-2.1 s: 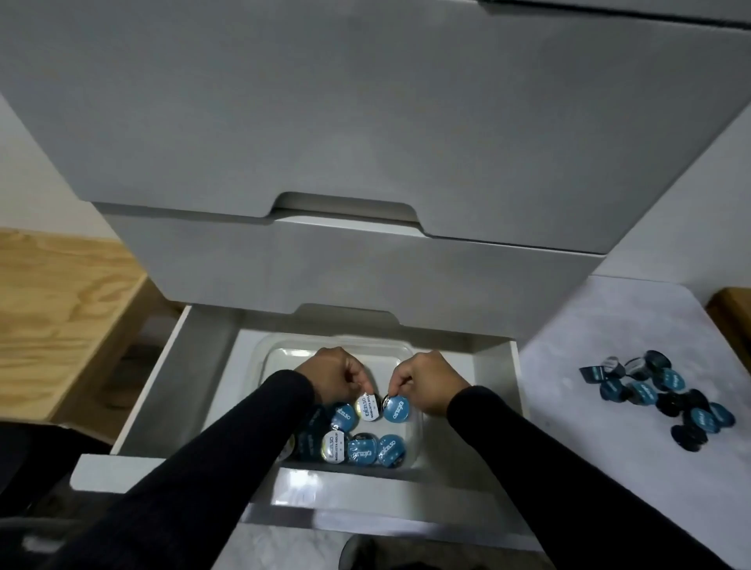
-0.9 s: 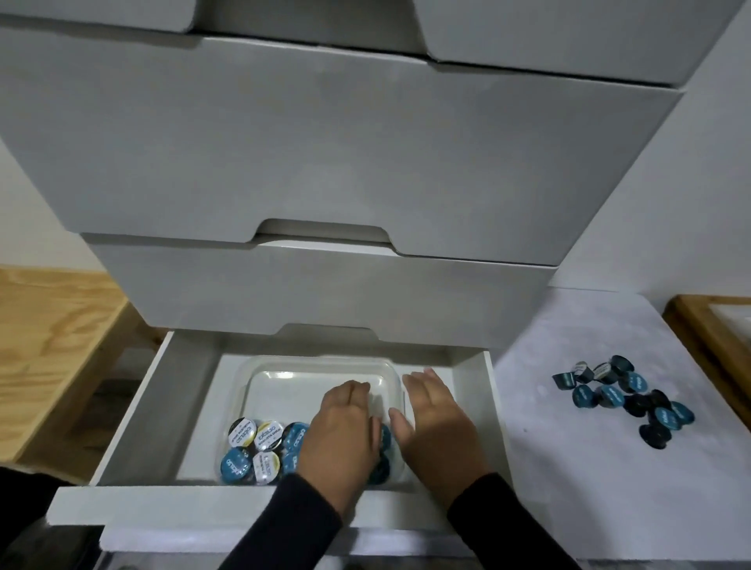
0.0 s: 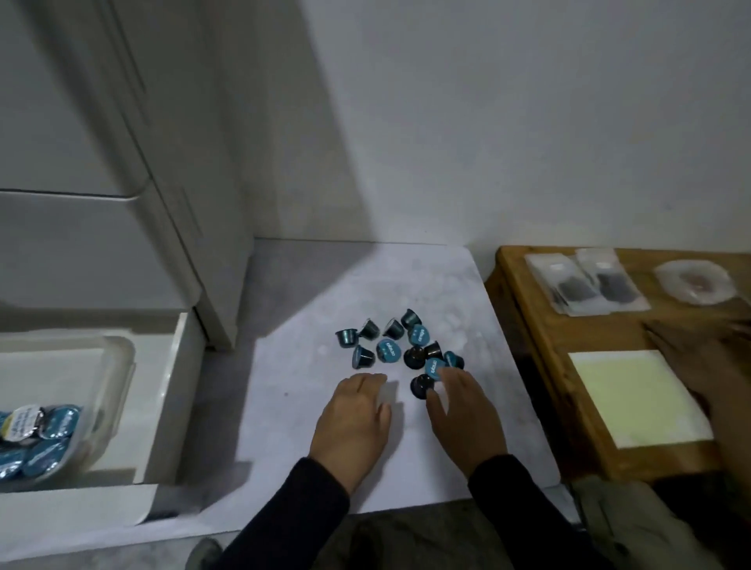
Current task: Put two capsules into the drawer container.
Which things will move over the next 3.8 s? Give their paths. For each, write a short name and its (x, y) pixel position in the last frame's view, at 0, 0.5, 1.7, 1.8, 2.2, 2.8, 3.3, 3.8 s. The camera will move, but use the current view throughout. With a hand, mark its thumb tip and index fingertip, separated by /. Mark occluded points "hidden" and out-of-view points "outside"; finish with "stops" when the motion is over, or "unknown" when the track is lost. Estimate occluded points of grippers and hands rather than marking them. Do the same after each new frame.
blue-lidded coffee capsule: (421, 385) (426, 385) (393, 387) (385, 377) (312, 340) outside outside outside
blue-lidded coffee capsule: (435, 368) (436, 367) (416, 377) (409, 367) (353, 325) outside outside outside
left hand: (387, 395)/(386, 365) (436, 391)/(434, 375) (381, 385)/(392, 379) (373, 378)/(379, 369) (298, 354)/(298, 342) outside outside outside
right hand: (431, 385)/(438, 365) (446, 375)/(439, 365) (427, 382)/(420, 375) (422, 375)/(415, 365) (368, 337)/(363, 320) outside outside outside

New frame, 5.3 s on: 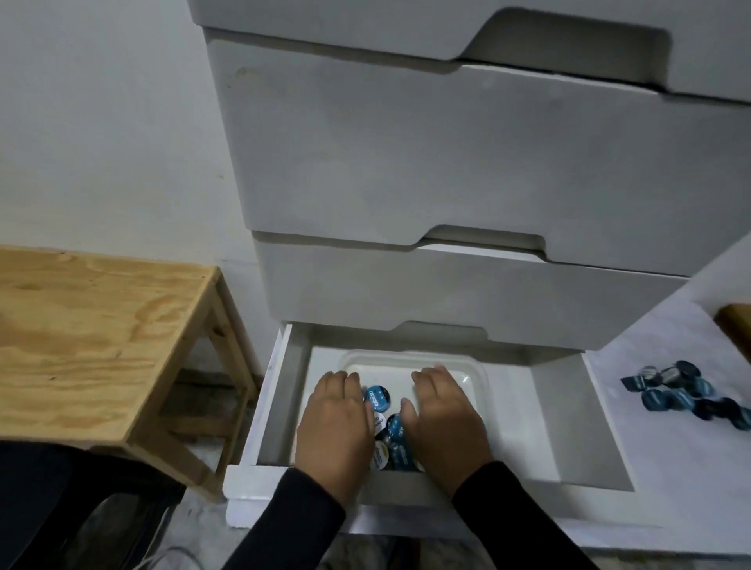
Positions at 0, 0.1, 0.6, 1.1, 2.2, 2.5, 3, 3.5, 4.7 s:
white-lidded coffee capsule: (634, 383) (634, 383) (634, 383) (634, 383) (649, 386) (647, 399) (695, 397) (701, 402) (402, 397)
blue-lidded coffee capsule: (655, 400) (655, 400) (655, 400) (655, 400) (656, 404) (662, 416) (725, 412) (723, 392) (430, 397)
left hand: (368, 387)/(359, 360) (377, 393)/(362, 356) (606, 442)/(574, 390) (742, 463)/(705, 421) (650, 382)/(660, 381) (644, 394)/(653, 389) (691, 395)/(702, 386) (694, 396)/(720, 387) (397, 382)/(411, 385)
right hand: (413, 403)/(422, 387) (426, 422)/(436, 395) (631, 451)/(638, 450) outside (667, 403)/(654, 393) (681, 421)/(669, 416) (750, 427)/(740, 412) (743, 401)/(750, 386) (441, 389)/(436, 388)

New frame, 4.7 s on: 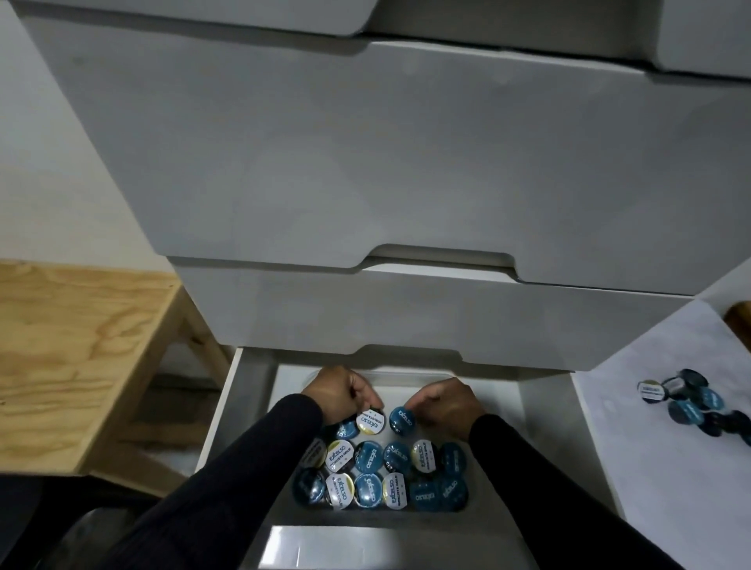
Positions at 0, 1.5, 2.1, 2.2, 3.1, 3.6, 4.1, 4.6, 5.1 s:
white-lidded coffee capsule: (651, 390) (651, 390) (651, 390) (651, 390) (659, 394) (676, 406) outside (508, 419) (426, 414)
blue-lidded coffee capsule: (685, 411) (685, 411) (685, 411) (685, 411) (675, 407) (689, 423) outside (544, 424) (451, 421)
left hand: (366, 404)/(380, 408) (447, 435)/(428, 385) outside/(720, 435) (741, 479)/(711, 438) (663, 392)/(682, 385) (675, 400)/(688, 394) (734, 411)/outside (495, 409)/(513, 410) (419, 399)/(428, 403)
right hand: (413, 411)/(408, 410) (486, 440)/(492, 431) outside outside (686, 410)/(674, 401) (715, 426)/(700, 420) outside (575, 416)/(558, 414) (467, 411)/(448, 412)

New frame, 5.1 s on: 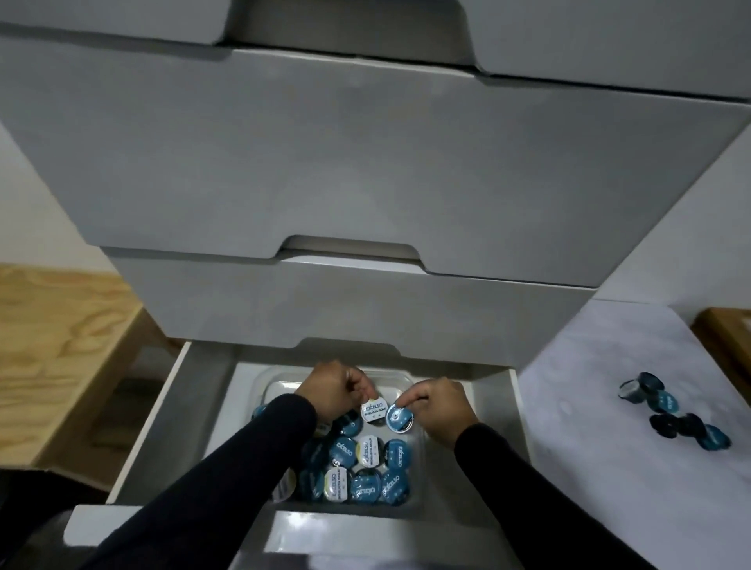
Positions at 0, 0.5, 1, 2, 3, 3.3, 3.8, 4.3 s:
blue-lidded coffee capsule: (664, 425) (664, 425) (664, 425) (664, 425) (664, 425) (671, 426) (655, 425) (655, 442)
blue-lidded coffee capsule: (712, 437) (712, 437) (712, 437) (712, 437) (713, 437) (700, 434) (693, 440) (690, 452)
left hand: (368, 395)/(376, 398) (363, 402)/(374, 407) (365, 398)/(373, 390) (537, 444)/(512, 398) (700, 446)/(688, 427) (695, 433)/(692, 419) (678, 427)/(677, 419) (660, 429)/(663, 429)
right hand: (414, 407)/(395, 408) (412, 412)/(390, 419) (387, 396)/(381, 383) (586, 427)/(588, 396) (750, 448)/(737, 430) (733, 437)/(717, 426) (713, 425)/(719, 440) (720, 444)/(719, 456)

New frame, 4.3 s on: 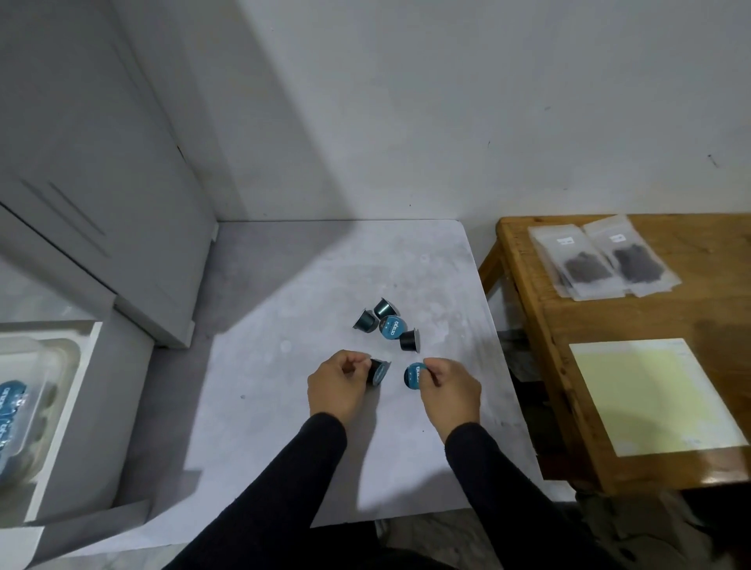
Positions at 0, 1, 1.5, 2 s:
blue-lidded coffee capsule: (377, 371) (355, 358) (209, 330) outside
blue-lidded coffee capsule: (415, 376) (389, 366) (260, 339) outside
left hand: (365, 359)/(370, 359) (342, 366)/(348, 356) (182, 354)/(169, 340) outside
right hand: (426, 367)/(420, 380) (406, 371)/(397, 359) (282, 345)/(266, 331) outside

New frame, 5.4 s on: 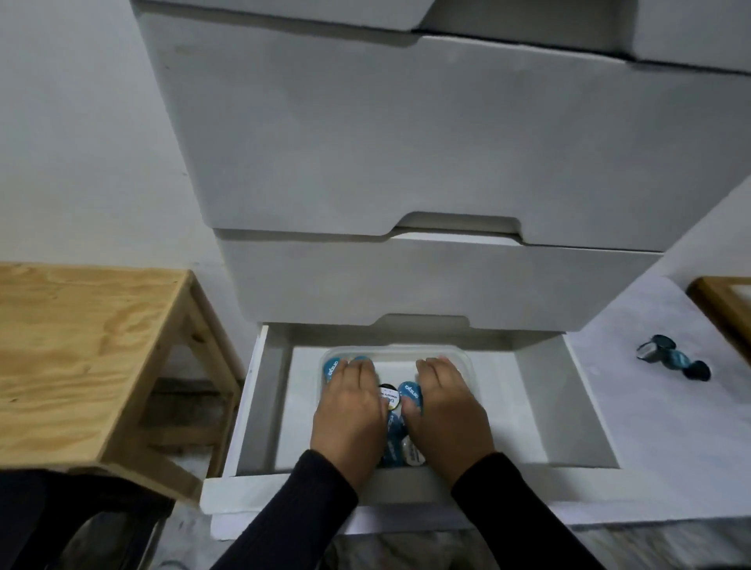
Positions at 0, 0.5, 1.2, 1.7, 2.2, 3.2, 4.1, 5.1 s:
white-lidded coffee capsule: (649, 351) (649, 351) (649, 351) (656, 355) (643, 358) (696, 340) (467, 365) (387, 372)
blue-lidded coffee capsule: (697, 370) (697, 370) (697, 370) (702, 370) (691, 373) (730, 358) (514, 369) (419, 365)
left hand: (381, 389)/(370, 348) (636, 398)/(607, 349) (692, 389)/(664, 370) (681, 356)/(670, 343) (659, 365)/(667, 358) (701, 340)/(712, 327) (469, 368)/(480, 356) (378, 360)/(388, 357)
right hand: (412, 415)/(421, 381) (646, 395)/(659, 355) (746, 398)/outside (705, 371)/(704, 366) (698, 381)/(690, 371) (745, 368)/(739, 356) (526, 367)/(525, 359) (431, 362)/(426, 359)

